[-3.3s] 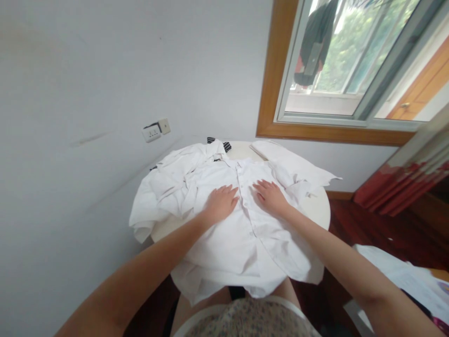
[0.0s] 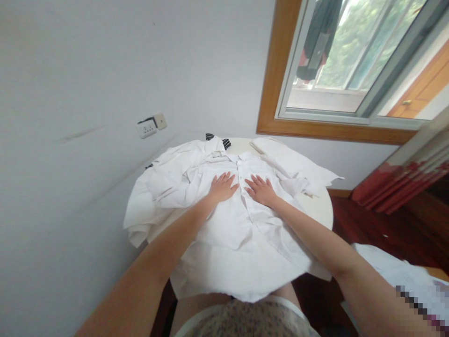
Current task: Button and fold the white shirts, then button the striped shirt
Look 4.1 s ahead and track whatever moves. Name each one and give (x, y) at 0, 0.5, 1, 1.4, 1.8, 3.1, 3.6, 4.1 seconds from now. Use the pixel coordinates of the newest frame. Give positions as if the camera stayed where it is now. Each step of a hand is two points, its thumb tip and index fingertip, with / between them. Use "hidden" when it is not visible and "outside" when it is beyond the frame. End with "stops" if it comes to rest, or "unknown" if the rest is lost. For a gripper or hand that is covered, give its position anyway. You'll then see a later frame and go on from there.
left hand: (238, 184)/(234, 176) (235, 190)/(231, 181) (234, 186)/(229, 175) (229, 184)/(230, 178) (242, 198)/(243, 200) (244, 203)/(245, 203) stops
right hand: (246, 190)/(246, 181) (245, 180)/(244, 173) (250, 185)/(250, 177) (253, 181)/(252, 174) (252, 200)/(247, 198) (254, 196)/(253, 198) (254, 200)/(250, 200) (252, 202)/(247, 201)

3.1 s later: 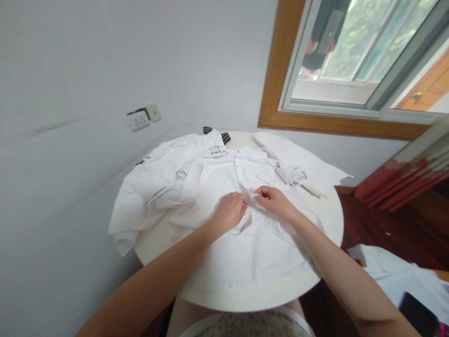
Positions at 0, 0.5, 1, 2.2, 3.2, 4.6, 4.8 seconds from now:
left hand: (245, 205)/(245, 205) (245, 202)/(243, 206) (245, 202)/(244, 207) (245, 196)/(243, 206) (243, 195)/(237, 204) stops
right hand: (257, 198)/(255, 200) (256, 202)/(252, 201) (254, 204)/(248, 203) (247, 203)/(244, 203) (245, 199)/(248, 203) (246, 206)/(245, 204) (246, 206)/(245, 202)

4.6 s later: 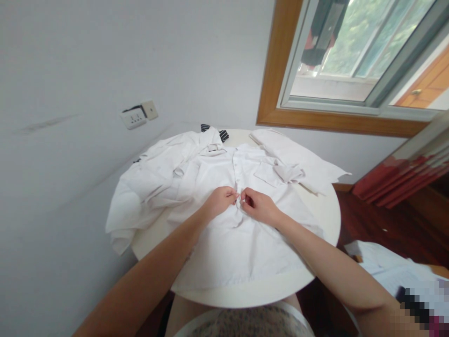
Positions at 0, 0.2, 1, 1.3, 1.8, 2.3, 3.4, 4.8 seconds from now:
left hand: (238, 195)/(237, 201) (238, 196)/(237, 198) (241, 195)/(239, 189) (240, 196)/(238, 189) (241, 198)/(241, 189) (238, 196)/(242, 190) (210, 244)/(205, 240) (192, 260)/(197, 256)
right hand: (244, 204)/(243, 202) (243, 204)/(242, 200) (242, 202)/(241, 199) (242, 201)/(242, 201) (243, 193)/(246, 202) (255, 199)/(248, 200) (257, 228)/(257, 232) (276, 235)/(270, 231)

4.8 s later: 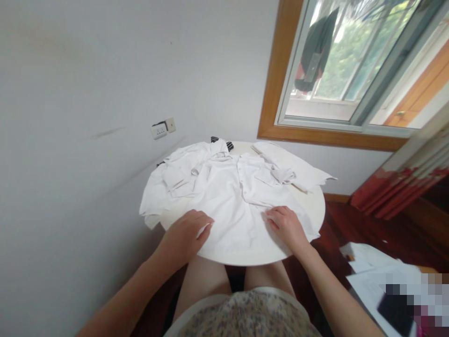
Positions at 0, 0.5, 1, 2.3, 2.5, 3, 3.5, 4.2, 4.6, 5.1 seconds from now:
white button-up shirt: (241, 201) (240, 200) (242, 199) (243, 202) (243, 208) (245, 211) (245, 217) stops
left hand: (209, 224)/(212, 225) (241, 239)/(241, 239) (235, 237)/(238, 236) unknown
right hand: (271, 219)/(266, 217) (275, 210)/(270, 209) (275, 241)/(268, 235) (261, 219)/(254, 224) (249, 197)/(246, 192) (252, 217)/(253, 201) (251, 189)/(249, 183) (250, 187)/(250, 186) (245, 183)/(246, 176) (245, 174)/(249, 172)

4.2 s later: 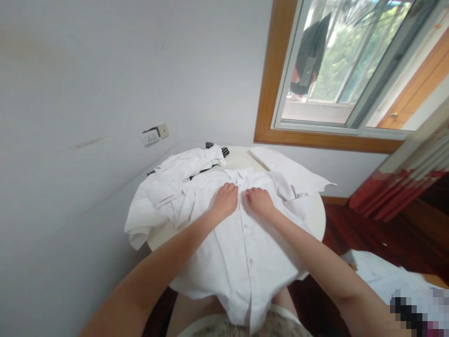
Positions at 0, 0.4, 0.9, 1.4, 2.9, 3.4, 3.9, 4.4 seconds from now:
white button-up shirt: (245, 233) (244, 230) (242, 230) (242, 224) stops
left hand: (235, 197)/(237, 192) (235, 190)/(232, 182) (227, 178)/(224, 175) (223, 170)/(219, 166) (221, 172)/(221, 173) (224, 173)/(225, 169) (229, 176)/(230, 172) (228, 169)/(228, 171)
right hand: (247, 198)/(247, 196) (242, 192)/(243, 184) (242, 183)/(246, 180) (245, 175)/(250, 173) (251, 174)/(246, 169) (251, 176)/(247, 172) (241, 179)/(237, 176) (242, 179)/(236, 175)

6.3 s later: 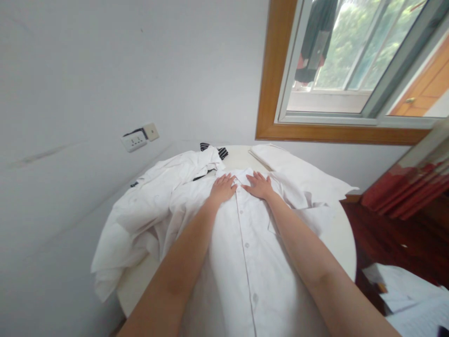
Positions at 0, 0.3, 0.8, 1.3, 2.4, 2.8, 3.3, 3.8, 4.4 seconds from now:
white button-up shirt: (245, 243) (246, 244) (245, 243) (245, 249) (244, 257) (248, 262) (251, 259) (249, 262) (252, 259)
left hand: (236, 185)/(235, 177) (236, 182)/(235, 173) (241, 188)/(240, 179) (232, 185)/(233, 178) (165, 203)/(165, 202) (190, 170)/(192, 163) (255, 225)/(259, 221) (228, 198)/(231, 195) (193, 188)/(196, 183)
right hand: (242, 185)/(247, 176) (243, 185)/(247, 176) (253, 180)/(252, 175) (250, 199)/(250, 193) (252, 205)/(253, 195) (256, 198)/(254, 194) (262, 197)/(260, 192) (275, 189)/(272, 188) (302, 195)/(296, 187)

